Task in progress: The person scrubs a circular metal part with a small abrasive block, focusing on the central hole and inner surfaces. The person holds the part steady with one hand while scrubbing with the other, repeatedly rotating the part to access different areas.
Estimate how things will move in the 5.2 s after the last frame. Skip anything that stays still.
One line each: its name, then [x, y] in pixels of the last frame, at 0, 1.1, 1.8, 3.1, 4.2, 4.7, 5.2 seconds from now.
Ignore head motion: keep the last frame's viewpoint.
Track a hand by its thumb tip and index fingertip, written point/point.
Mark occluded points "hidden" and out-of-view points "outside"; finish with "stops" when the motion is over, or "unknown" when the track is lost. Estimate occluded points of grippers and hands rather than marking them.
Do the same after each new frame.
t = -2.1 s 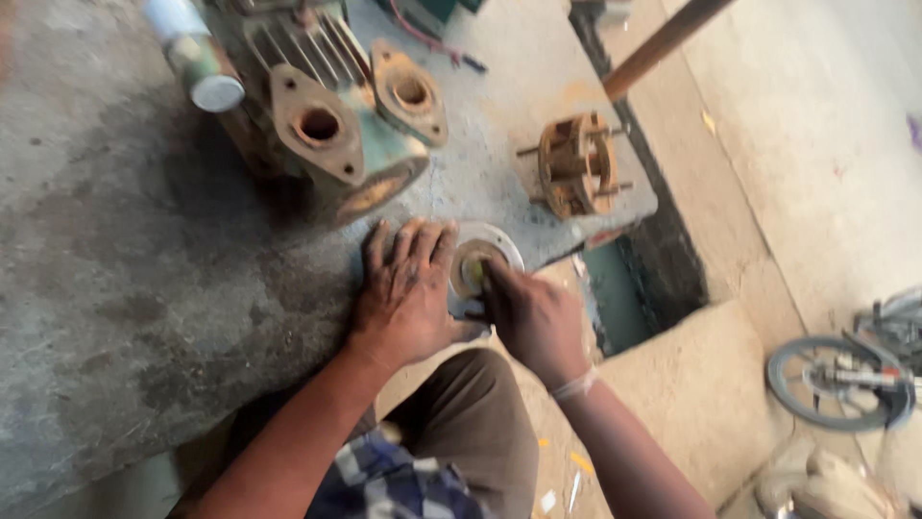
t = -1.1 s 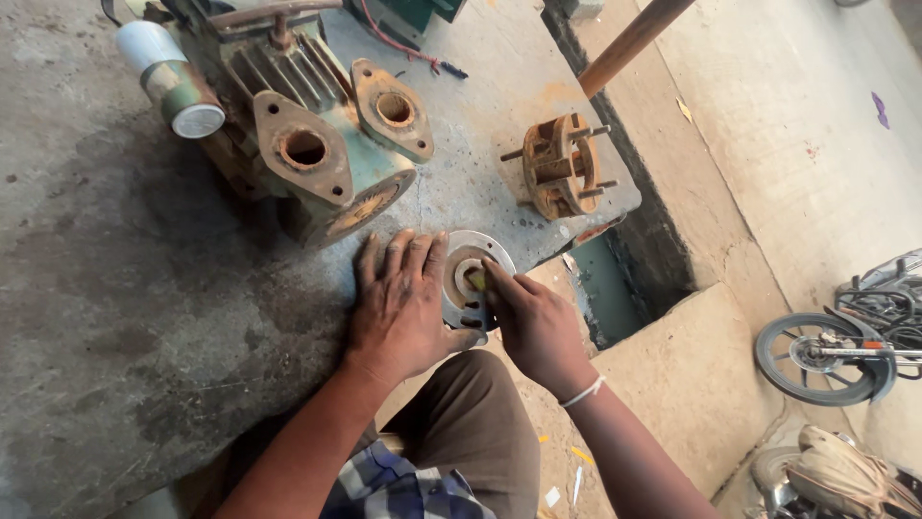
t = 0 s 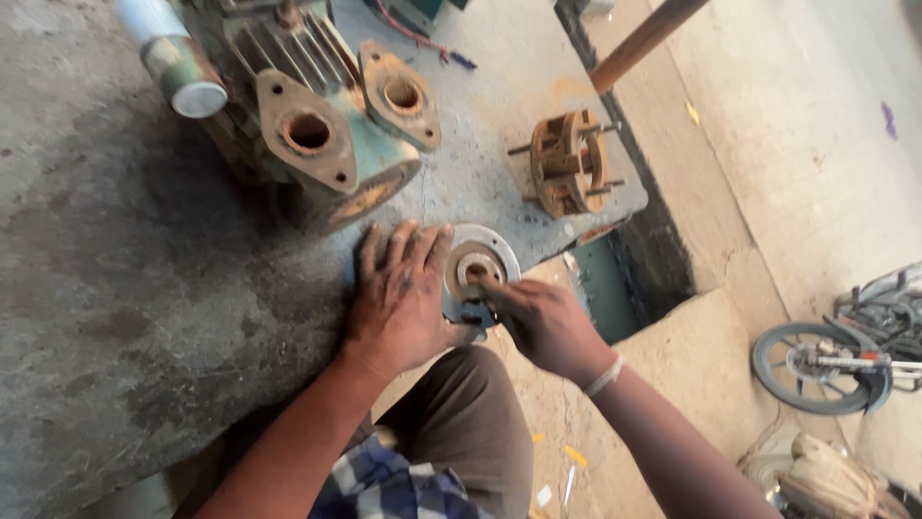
flat metal strip with yellow abrasive tip: [533, 323] [530, 328] [528, 349] [527, 296] [560, 403] [537, 407] [548, 381]
right hand: [493, 306]/[472, 266] [500, 303]/[496, 265] [493, 278]/[492, 249] [490, 275]/[481, 237] [551, 377]/[557, 364] [522, 382]/[523, 374] [537, 350]/[546, 338]

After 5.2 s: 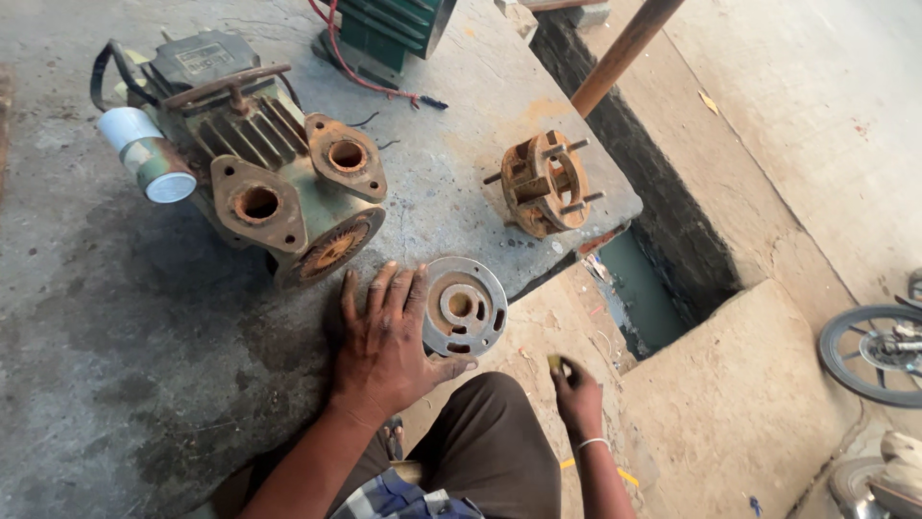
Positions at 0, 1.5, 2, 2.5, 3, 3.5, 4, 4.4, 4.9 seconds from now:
round slotted metal plate: [460, 306] [449, 301] [450, 300] [447, 299] stops
flat metal strip with yellow abrasive tip: [566, 399] [516, 368] [513, 365] [517, 357] [520, 352] [515, 348] [506, 343] stops
left hand: [475, 367]/[417, 265] [461, 350]/[422, 251] stops
right hand: [551, 368]/[560, 356] [475, 306]/[472, 271] [472, 305]/[466, 272] [469, 304]/[464, 272] [471, 299]/[468, 266] stops

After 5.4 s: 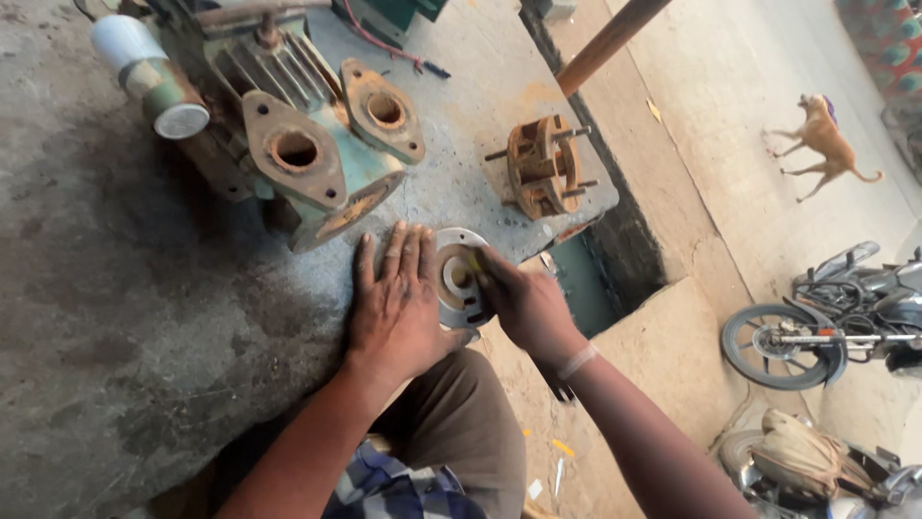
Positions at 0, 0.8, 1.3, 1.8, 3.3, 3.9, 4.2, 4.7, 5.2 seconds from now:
flat metal strip with yellow abrasive tip: [519, 327] [508, 321] [569, 338] [574, 407] [525, 366] [528, 373] [520, 380] [521, 361] [530, 350]
right hand: [482, 279]/[478, 245] [474, 284]/[467, 249] [557, 297]/[564, 264] [574, 376]/[585, 361] [502, 319]/[500, 269] [500, 311]/[500, 267] [496, 308]/[495, 263] [493, 300]/[487, 260] [489, 293]/[482, 252]

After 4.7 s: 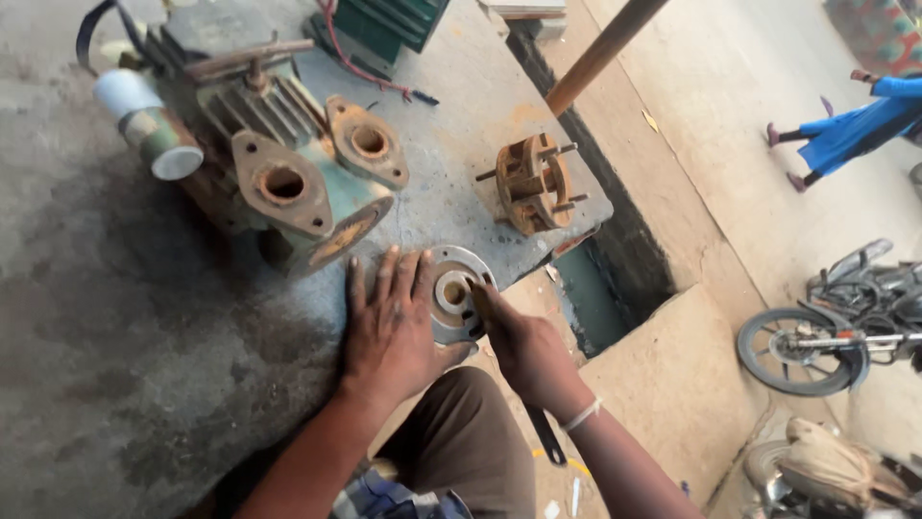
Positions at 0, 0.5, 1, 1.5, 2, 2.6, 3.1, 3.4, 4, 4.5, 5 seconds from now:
flat metal strip with yellow abrasive tip: [517, 373] [526, 362] [523, 332] [513, 326] [514, 321] [508, 328] [508, 321] [509, 321] [514, 344] [551, 416] [540, 407]
right hand: [487, 312]/[480, 271] [483, 305]/[475, 264] [483, 300]/[470, 257] [481, 299]/[470, 258] [479, 291]/[473, 254] [478, 294]/[466, 251] [477, 289]/[470, 247] [482, 293]/[473, 249] [483, 309]/[473, 266] [557, 376]/[565, 360] [547, 366]/[549, 355]

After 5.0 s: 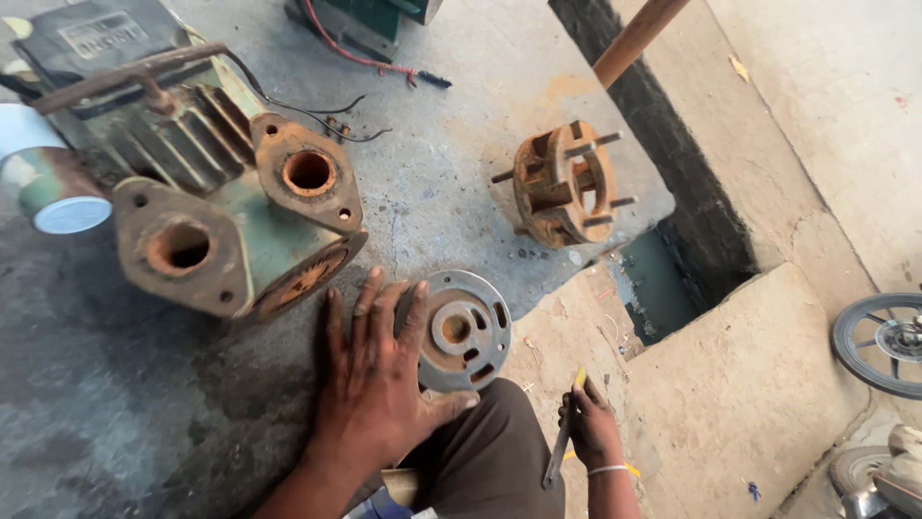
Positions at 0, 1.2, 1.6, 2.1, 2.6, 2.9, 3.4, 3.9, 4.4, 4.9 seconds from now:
round slotted metal plate: [454, 330] [462, 324] [458, 313] [455, 316] [454, 317] [455, 313] [462, 317] [470, 317] [464, 315] [461, 320]
flat metal strip with yellow abrasive tip: [563, 431] [533, 454] [518, 411] [514, 399] [520, 389] [515, 396] [599, 390] [599, 424] [556, 384] [563, 387]
left hand: [467, 403]/[420, 277] [472, 385]/[421, 266] [471, 382]/[420, 266] [468, 382]/[418, 265] [467, 380]/[417, 266] [459, 376]/[416, 265] [472, 382]/[418, 267] [481, 385]/[424, 270] [462, 381]/[424, 269] [462, 377]/[421, 273]
right hand: [573, 387]/[577, 371] [495, 382]/[486, 325] [488, 366]/[484, 314] [484, 360]/[479, 313] [482, 348]/[480, 299] [478, 345]/[474, 295] [596, 356]/[611, 313] [553, 399]/[543, 363] [489, 380]/[465, 339] [482, 373]/[465, 343]

